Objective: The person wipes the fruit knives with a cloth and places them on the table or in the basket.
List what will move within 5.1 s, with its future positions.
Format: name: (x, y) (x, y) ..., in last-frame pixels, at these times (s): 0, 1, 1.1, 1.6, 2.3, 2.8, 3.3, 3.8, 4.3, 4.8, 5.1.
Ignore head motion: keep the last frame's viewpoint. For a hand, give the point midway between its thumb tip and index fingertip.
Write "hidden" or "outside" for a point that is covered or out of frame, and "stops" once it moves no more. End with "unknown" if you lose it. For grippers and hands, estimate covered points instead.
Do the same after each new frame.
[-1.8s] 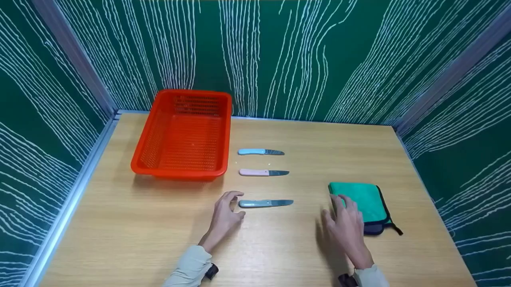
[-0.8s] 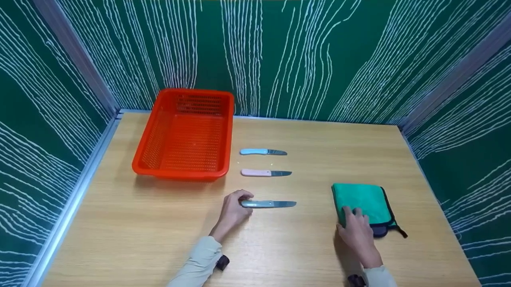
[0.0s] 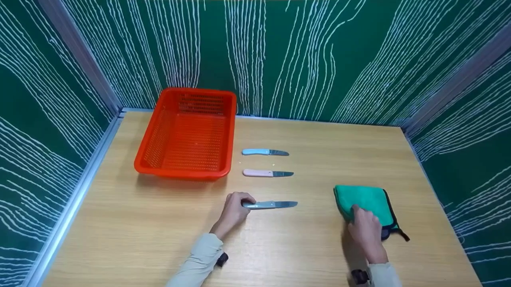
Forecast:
grey-green handled fruit knife: (270, 205) (269, 201) (268, 200) (268, 200) (268, 196) (269, 196) (272, 195) (278, 199) (283, 199) stops
green cloth with black trim: (365, 206) (365, 208) (365, 208) (365, 208) (365, 201) (359, 199) (348, 196) (341, 194) (326, 199) (313, 197) (315, 195)
left hand: (261, 204) (263, 201) (263, 200) (263, 198) (261, 196) (260, 196) (263, 197) (267, 199) (271, 199) stops
right hand: (364, 213) (364, 216) (363, 215) (362, 217) (369, 210) (373, 200) (371, 194) (364, 195) (348, 198) (320, 206) (313, 209)

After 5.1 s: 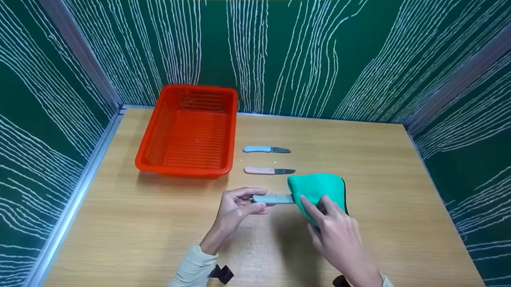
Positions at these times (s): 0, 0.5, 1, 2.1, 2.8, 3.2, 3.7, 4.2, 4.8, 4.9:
grey-green handled fruit knife: (287, 199) (287, 201) (282, 199) (284, 197) (285, 199) (284, 199) (278, 195) (277, 192) (280, 194) (281, 194)
green cloth with black trim: (318, 194) (319, 197) (323, 204) (335, 203) (320, 197) (318, 197) (322, 202) (335, 205) (332, 203) (327, 203)
left hand: (275, 196) (273, 198) (268, 196) (268, 195) (272, 197) (270, 197) (264, 195) (263, 194) (267, 197) (268, 198)
right hand: (316, 207) (322, 208) (336, 205) (352, 197) (319, 209) (319, 210) (333, 204) (348, 199) (349, 198) (343, 200)

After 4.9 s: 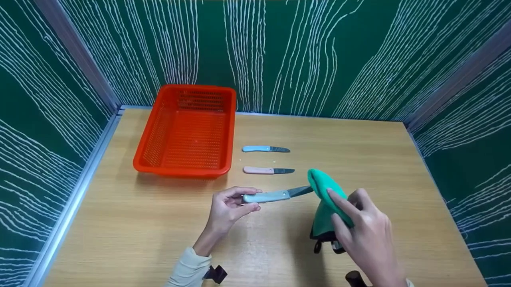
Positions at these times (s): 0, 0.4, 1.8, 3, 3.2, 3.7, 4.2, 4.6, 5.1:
green cloth with black trim: (327, 203) (313, 200) (329, 205) (314, 200) (314, 197) (314, 196) (320, 203) (329, 205) (335, 206)
right hand: (343, 200) (321, 207) (340, 203) (321, 206) (313, 209) (313, 207) (326, 205) (341, 202) (348, 202)

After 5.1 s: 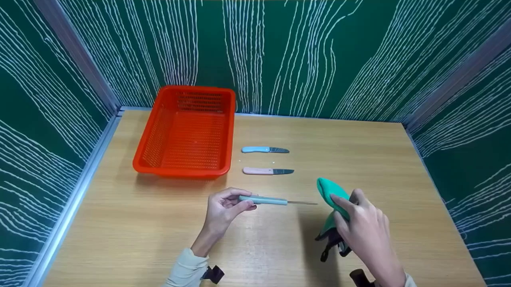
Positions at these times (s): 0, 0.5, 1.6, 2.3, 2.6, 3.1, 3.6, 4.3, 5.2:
green cloth with black trim: (334, 206) (333, 206) (330, 206) (329, 206) (313, 205) (309, 201) (307, 203) (311, 207) (329, 203)
right hand: (346, 202) (345, 202) (343, 202) (344, 199) (327, 201) (307, 212) (308, 213) (321, 209) (344, 197)

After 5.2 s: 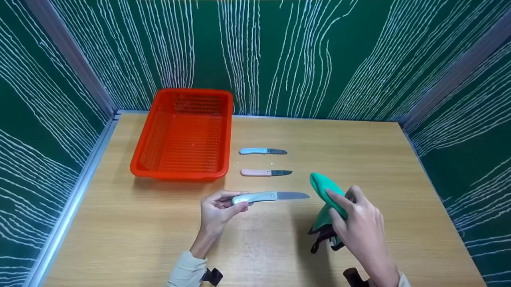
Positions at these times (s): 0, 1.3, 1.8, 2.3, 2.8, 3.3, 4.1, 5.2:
green cloth with black trim: (327, 203) (302, 195) (303, 199) (318, 204) (323, 202) (304, 200) (302, 196) (319, 203)
right hand: (342, 197) (297, 206) (309, 205) (328, 200) (336, 195) (316, 201) (304, 204) (330, 195)

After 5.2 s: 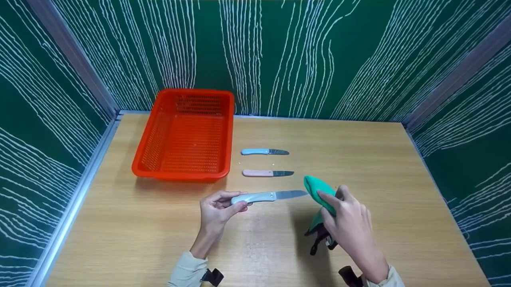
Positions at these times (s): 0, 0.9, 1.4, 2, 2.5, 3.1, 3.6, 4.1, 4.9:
grey-green handled fruit knife: (269, 196) (272, 199) (274, 200) (272, 200) (268, 199) (259, 190) (241, 174) (224, 158) (200, 146)
green cloth with black trim: (321, 204) (310, 202) (305, 198) (303, 197) (306, 203) (322, 207) (325, 207) (329, 207) (333, 207)
left hand: (253, 199) (256, 200) (256, 201) (256, 201) (252, 200) (243, 190) (225, 174) (207, 159) (185, 144)
right hand: (333, 197) (322, 199) (305, 208) (300, 208) (314, 204) (332, 203) (337, 203) (342, 202) (345, 200)

